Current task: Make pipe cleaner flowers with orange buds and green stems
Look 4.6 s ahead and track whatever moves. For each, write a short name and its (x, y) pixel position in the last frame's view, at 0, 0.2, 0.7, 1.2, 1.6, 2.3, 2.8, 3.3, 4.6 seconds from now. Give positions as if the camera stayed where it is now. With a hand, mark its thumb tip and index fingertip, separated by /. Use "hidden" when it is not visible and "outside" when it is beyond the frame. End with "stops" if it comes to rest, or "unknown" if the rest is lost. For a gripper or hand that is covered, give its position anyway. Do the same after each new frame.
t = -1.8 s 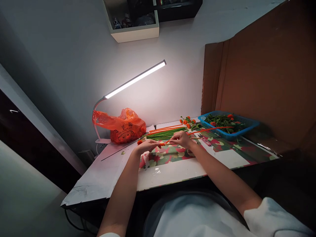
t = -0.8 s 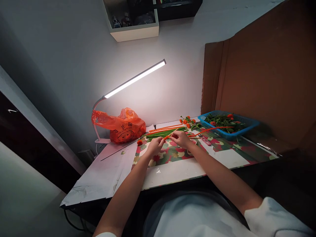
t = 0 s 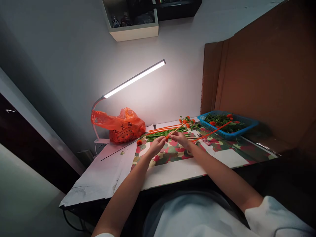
thin wooden stick: (173, 131) (174, 132) (174, 130) (174, 130) (173, 131) (173, 133) (174, 135) (174, 132) (168, 144)
right hand: (169, 136)/(170, 138) (168, 136)/(170, 138) (170, 133)/(170, 137) (169, 135)/(170, 137) (170, 138)/(169, 138) (170, 139)/(169, 140) (170, 142)/(169, 142) (169, 139)/(168, 139) (169, 145)/(171, 145)

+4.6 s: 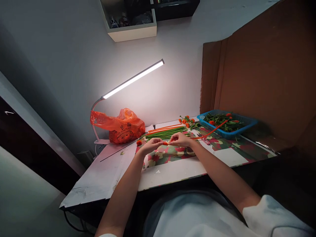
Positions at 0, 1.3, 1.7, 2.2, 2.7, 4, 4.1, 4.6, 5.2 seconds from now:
orange pipe cleaner: (199, 138) (193, 134) (194, 133) (193, 134) (194, 135) (193, 139) (193, 138) (192, 136) (191, 133)
thin wooden stick: (168, 144) (165, 143) (165, 145) (166, 140) (168, 134) (168, 138) (168, 138) (171, 142) (173, 140)
right hand: (168, 145)/(171, 145) (165, 144)/(168, 145) (166, 144)/(168, 145) (165, 142)/(167, 143) (166, 140)/(164, 140) (166, 143)/(166, 143) (166, 144)/(165, 143) (168, 141)/(169, 142) (170, 137)/(172, 139)

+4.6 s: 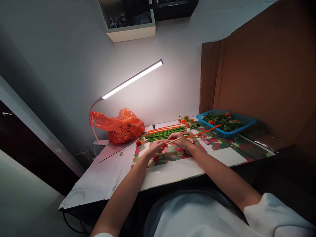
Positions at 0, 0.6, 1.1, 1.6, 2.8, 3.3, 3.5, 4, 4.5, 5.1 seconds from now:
orange pipe cleaner: (191, 136) (191, 133) (192, 132) (192, 133) (177, 142) (177, 142) (178, 142) (182, 137) stops
thin wooden stick: (171, 142) (172, 140) (171, 139) (172, 144) (162, 133) (162, 133) (162, 133) (169, 143) (173, 149) (173, 149)
left hand: (168, 143)/(163, 146) (168, 141)/(166, 146) (168, 140)/(165, 145) (167, 143)/(164, 149) (159, 136)/(155, 141) (160, 136)/(157, 140) (159, 137)/(157, 141) (163, 144)/(161, 147) (164, 149)/(162, 152) (165, 150)/(161, 152)
right hand: (167, 142)/(168, 142) (169, 137)/(171, 139) (171, 133)/(173, 135) (172, 133)/(172, 135) (167, 142)/(169, 144) (168, 145)/(169, 145) (168, 145)/(169, 145) (171, 142)/(171, 143) stops

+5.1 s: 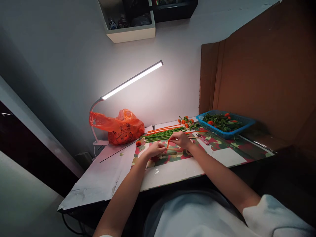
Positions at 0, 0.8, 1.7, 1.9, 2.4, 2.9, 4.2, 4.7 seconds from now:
thin wooden stick: (173, 149) (169, 143) (167, 135) (166, 133) (167, 134) (167, 137) (167, 135) (173, 148)
left hand: (165, 150)/(161, 152) (169, 144)/(166, 149) (165, 138)/(165, 141) (164, 137)/(164, 142) (164, 138)/(161, 142) (163, 141)/(162, 145) (162, 141)/(161, 144) (165, 148)/(163, 153)

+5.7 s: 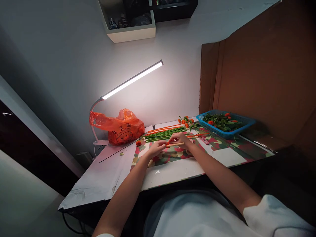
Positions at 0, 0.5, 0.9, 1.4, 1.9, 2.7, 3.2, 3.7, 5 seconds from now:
thin wooden stick: (173, 145) (173, 150) (170, 143) (168, 137) (170, 134) (170, 133) (169, 139) (172, 147) (173, 149)
left hand: (167, 146)/(169, 148) (164, 150)/(165, 154) (165, 146)/(165, 150) (164, 140)/(166, 141) (165, 139)/(166, 142) (166, 137)/(166, 141) (166, 144)/(167, 145) (169, 146)/(169, 148) (167, 143)/(167, 145)

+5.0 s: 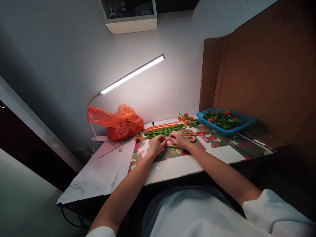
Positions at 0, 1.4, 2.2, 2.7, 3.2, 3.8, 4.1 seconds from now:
thin wooden stick: (172, 146) (173, 146) (172, 144) (169, 139) (168, 137) (172, 145) (172, 145)

